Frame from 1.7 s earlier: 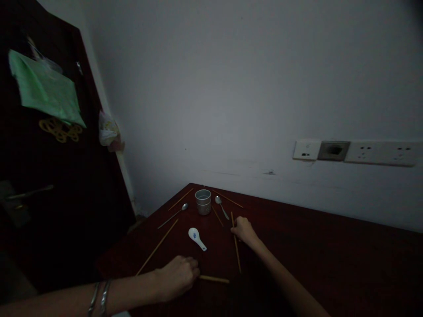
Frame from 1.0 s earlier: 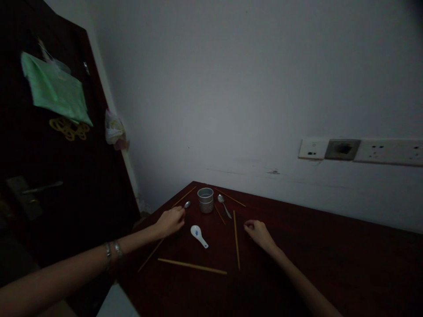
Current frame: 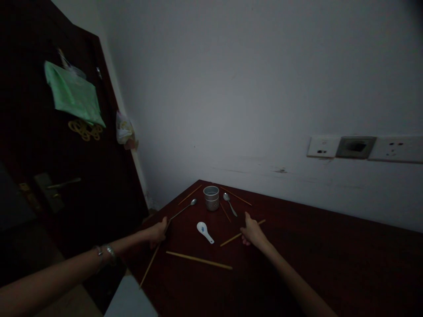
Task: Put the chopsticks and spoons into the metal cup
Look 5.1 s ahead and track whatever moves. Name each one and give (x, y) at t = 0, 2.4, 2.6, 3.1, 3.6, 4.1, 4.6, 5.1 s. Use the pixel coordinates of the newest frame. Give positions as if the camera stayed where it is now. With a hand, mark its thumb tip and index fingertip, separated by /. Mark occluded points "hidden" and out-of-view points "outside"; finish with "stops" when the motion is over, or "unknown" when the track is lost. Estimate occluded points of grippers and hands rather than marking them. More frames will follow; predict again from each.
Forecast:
light bamboo chopstick: (155, 253) hidden hidden hidden hidden (157, 237) stops
metal cup: (211, 198) (205, 188) stops
left hand: (161, 239)/(166, 216) (209, 186)/(201, 173) (211, 185)/(201, 173) (211, 185)/(202, 171) (229, 174)/(225, 163) (289, 245)/(282, 229) (290, 254)/(283, 239) (291, 254)/(284, 240)
right hand: (242, 229)/(246, 213) (249, 220)/(246, 214) (249, 220)/(246, 214) (249, 220)/(246, 213) (258, 217)/(255, 211) (335, 259)/(327, 245) (372, 297)/(374, 282) (373, 298)/(374, 283)

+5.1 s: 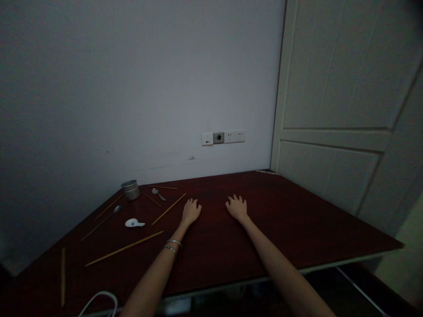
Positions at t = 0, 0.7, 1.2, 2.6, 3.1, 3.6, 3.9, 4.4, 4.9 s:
brown wooden chopstick: (151, 198) (151, 198) (151, 198) (151, 198) (151, 198) (154, 201) (153, 201) (149, 198) (163, 180)
brown wooden chopstick: (165, 188) (165, 188) (165, 188) (165, 188) (165, 188) (164, 188) (163, 188) (166, 186) (186, 175)
left hand: (199, 205)/(197, 201) (198, 208)/(197, 202) (199, 208)/(197, 203) (175, 181)/(174, 182) (145, 195)/(142, 199) (153, 198)/(149, 201) (154, 198)/(150, 200) (151, 193)/(147, 196) (164, 176)/(164, 181)
right hand: (227, 202)/(229, 198) (229, 204)/(229, 198) (229, 204)/(229, 199) (196, 182)/(194, 181) (173, 182)/(173, 183) (165, 189)/(167, 188) (166, 188)/(166, 188) (168, 188)/(168, 187) (187, 178)/(187, 179)

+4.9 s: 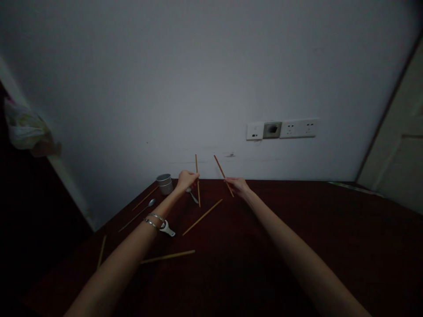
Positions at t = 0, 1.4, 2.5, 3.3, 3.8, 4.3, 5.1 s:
brown wooden chopstick: (198, 180) (243, 207) (242, 209) (245, 212) (246, 217) (239, 231) (236, 243)
brown wooden chopstick: (224, 176) (246, 206) (244, 209) (249, 212) (249, 217) (242, 232) (239, 244)
left hand: (198, 175)/(198, 181) (243, 198)/(240, 200) (245, 200)/(240, 205) (253, 205)/(247, 207) (254, 207)/(247, 209) (245, 216)/(237, 219) (237, 230)/(233, 228)
right hand: (225, 180)/(224, 180) (245, 209)/(244, 207) (242, 212)/(243, 211) (251, 195)/(250, 196) (244, 192)/(245, 192) (237, 205)/(239, 207) (238, 207)/(239, 210)

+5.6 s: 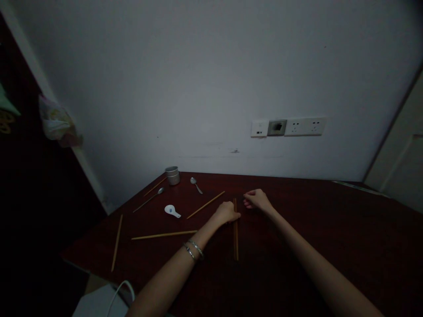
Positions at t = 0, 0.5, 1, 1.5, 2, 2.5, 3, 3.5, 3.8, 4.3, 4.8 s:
light bamboo chopstick: (206, 204) (206, 205) (205, 205) (205, 205) (205, 206) (207, 203) (239, 188) (250, 209) stops
light bamboo chopstick: (165, 234) (165, 234) (163, 235) (163, 235) (164, 235) (166, 233) (194, 204) (240, 199) (250, 204) stops
left hand: (239, 216)/(235, 218) (218, 207)/(213, 208) (161, 240)/(164, 239) (161, 238)/(165, 239) (162, 237)/(166, 238) (165, 235)/(166, 235) (198, 200)/(196, 201) (241, 192)/(240, 194) (249, 197)/(250, 198) (250, 199)/(251, 199) (252, 200)/(251, 201)
right hand: (244, 196)/(244, 197) (221, 195)/(216, 194) (215, 200)/(208, 201) (212, 203)/(207, 205) (211, 202)/(209, 206) (212, 200)/(211, 203) (246, 189)/(241, 187) (251, 204)/(247, 202) (253, 205)/(250, 204) (255, 206)/(252, 204) (257, 206)/(251, 202)

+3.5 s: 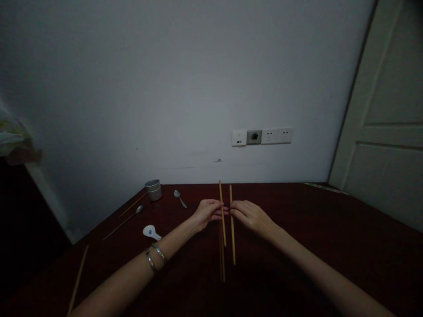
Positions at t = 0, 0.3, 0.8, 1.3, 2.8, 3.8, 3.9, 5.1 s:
light bamboo chopstick: (233, 224) (235, 224) (237, 222) (236, 222) (238, 221) (231, 233) (231, 235) (232, 248)
light bamboo chopstick: (223, 213) (232, 217) (233, 218) (234, 219) (236, 220) (229, 233) (229, 235) (229, 247)
left hand: (224, 204)/(224, 206) (233, 208)/(234, 209) (234, 210)/(235, 210) (236, 211)/(236, 212) (238, 210)/(237, 213) (231, 222)/(228, 227) (230, 225)/(227, 228) (233, 234)/(228, 232)
right hand: (235, 216)/(230, 214) (237, 217)/(234, 216) (239, 217)/(236, 216) (241, 217)/(235, 214) (233, 201)/(234, 203) (229, 209)/(232, 212) (230, 209)/(233, 213) (231, 226)/(234, 228)

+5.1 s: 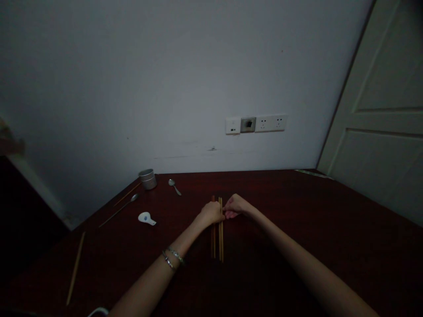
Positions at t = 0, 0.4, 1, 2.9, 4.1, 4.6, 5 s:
light bamboo chopstick: (75, 268) (75, 268) (75, 268) (63, 273) (125, 192) (135, 185) (137, 185)
left hand: (224, 217)/(220, 216) (209, 206)/(206, 212) (212, 207)/(208, 213) (82, 252)/(71, 262) (132, 177)/(129, 186) (136, 191)/(134, 191) (128, 189)/(127, 191)
right hand: (222, 211)/(225, 213) (218, 212)/(223, 214) (215, 210)/(222, 213) (199, 192)/(203, 199) (139, 187)/(140, 187) (144, 183)/(146, 183) (146, 182)/(148, 183)

